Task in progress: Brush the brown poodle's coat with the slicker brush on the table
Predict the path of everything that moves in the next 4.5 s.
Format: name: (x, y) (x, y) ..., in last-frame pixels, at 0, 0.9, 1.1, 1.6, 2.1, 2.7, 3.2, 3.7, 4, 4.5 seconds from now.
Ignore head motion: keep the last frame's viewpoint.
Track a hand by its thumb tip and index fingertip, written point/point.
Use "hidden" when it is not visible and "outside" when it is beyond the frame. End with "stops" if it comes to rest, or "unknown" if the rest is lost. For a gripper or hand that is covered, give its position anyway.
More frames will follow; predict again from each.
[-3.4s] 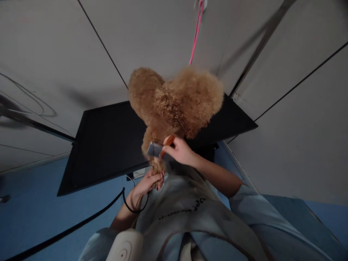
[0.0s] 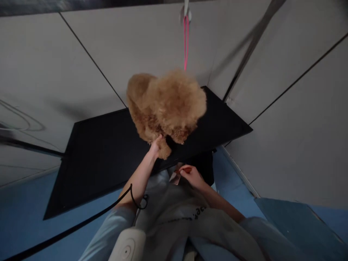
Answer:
slicker brush with orange handle: (179, 173) (173, 177) (172, 178) (178, 138) (173, 147) (185, 142) (174, 135) (155, 156) (162, 142) (155, 162)
brown poodle: (164, 109) (170, 108) (171, 106) (168, 103) (167, 110) (165, 105) (165, 104) (165, 110) (166, 104) (168, 103)
left hand: (161, 134)/(163, 137) (158, 163)/(158, 174) (151, 166)/(152, 178) (145, 176)/(149, 187) (138, 189)/(134, 200) (128, 191)/(127, 204) (131, 191)/(130, 202) (131, 189)/(130, 200) (134, 187)/(133, 199) (139, 179)/(140, 194)

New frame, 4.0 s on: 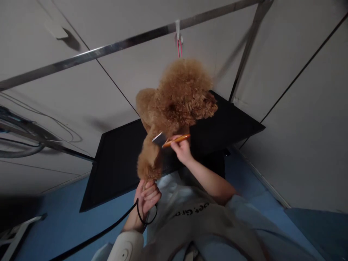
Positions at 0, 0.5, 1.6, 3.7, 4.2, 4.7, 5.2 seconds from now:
slicker brush with orange handle: (168, 141) (163, 159) (177, 150) (166, 152) (187, 161) (190, 180) (200, 177)
brown poodle: (170, 110) (171, 109) (175, 105) (171, 122) (175, 115) (177, 113) (174, 103)
left hand: (147, 180)/(146, 191) (151, 173)/(152, 187) (176, 176)/(169, 178) (155, 179)/(156, 194) (166, 158)/(168, 170) (181, 158)/(182, 162) (189, 135)/(190, 135)
right hand: (172, 145)/(174, 144) (172, 150)/(174, 148) (179, 152)/(180, 150) (172, 147)/(173, 145) (185, 152)/(183, 151) (183, 164)/(184, 170) (197, 168)/(194, 171)

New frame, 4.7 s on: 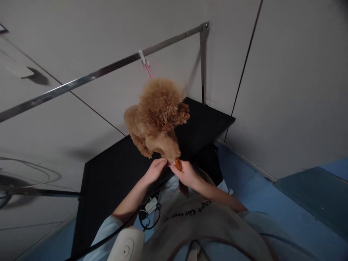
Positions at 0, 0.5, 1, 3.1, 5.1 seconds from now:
slicker brush with orange handle: (181, 178) (189, 172) (147, 167) (112, 113) (122, 125)
brown poodle: (156, 122) (150, 114) (125, 98) (23, 63) hidden
left hand: (169, 161)/(171, 165) (169, 138)/(171, 138) (146, 102)/(146, 107) unknown
right hand: (171, 165)/(173, 171) (185, 165)/(183, 169) (152, 175)/(147, 175) (114, 125)/(116, 128) (123, 134)/(122, 136)

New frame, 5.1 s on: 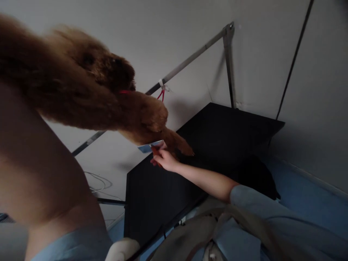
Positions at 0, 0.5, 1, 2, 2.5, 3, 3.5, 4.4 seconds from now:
slicker brush with orange handle: (153, 148) (154, 144) (156, 159) (130, 166) (142, 165) (121, 179) (94, 200) (112, 167)
brown poodle: hidden hidden (115, 128) hidden hidden hidden (80, 227) (92, 180)
right hand: (155, 157)/(155, 158) (156, 154)/(156, 157) (151, 160)/(152, 165) (136, 179)/(143, 178) (139, 174)/(146, 172) (131, 190)/(136, 181) (119, 205)/(128, 190) (109, 181)/(120, 171)

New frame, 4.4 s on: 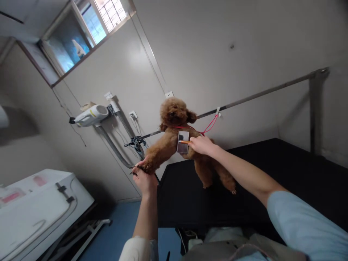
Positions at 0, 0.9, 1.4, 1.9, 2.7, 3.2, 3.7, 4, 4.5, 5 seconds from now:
slicker brush with orange handle: (185, 142) (166, 168) (177, 153) (170, 170) (182, 153) (200, 124) (187, 149) (188, 149) (208, 162) (226, 141)
brown poodle: (182, 140) (177, 138) (174, 137) (180, 132) (190, 124) (192, 131) (187, 129) (186, 128) (201, 131) (204, 145)
left hand: (132, 165)/(143, 162) (141, 179)/(150, 169) (147, 179)/(155, 170) unknown
right hand: (182, 147)/(186, 147) (173, 159)/(177, 159) (176, 154)/(181, 156) (176, 163)/(182, 164) (193, 147)/(197, 148) (199, 127)/(204, 129) (194, 145)/(198, 146) (196, 149)/(197, 150) (207, 161)/(207, 164) (213, 156)/(215, 159)

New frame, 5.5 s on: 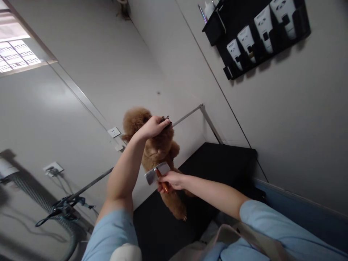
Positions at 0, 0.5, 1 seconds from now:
slicker brush with orange handle: (159, 175) (172, 150) (178, 170)
brown poodle: (156, 154) (158, 155) (164, 151)
left hand: (172, 122)/(170, 129) (177, 127)/(172, 134) (175, 137)/(175, 142)
right hand: (157, 173)/(158, 177) (167, 164)/(167, 166) (176, 170)/(178, 172)

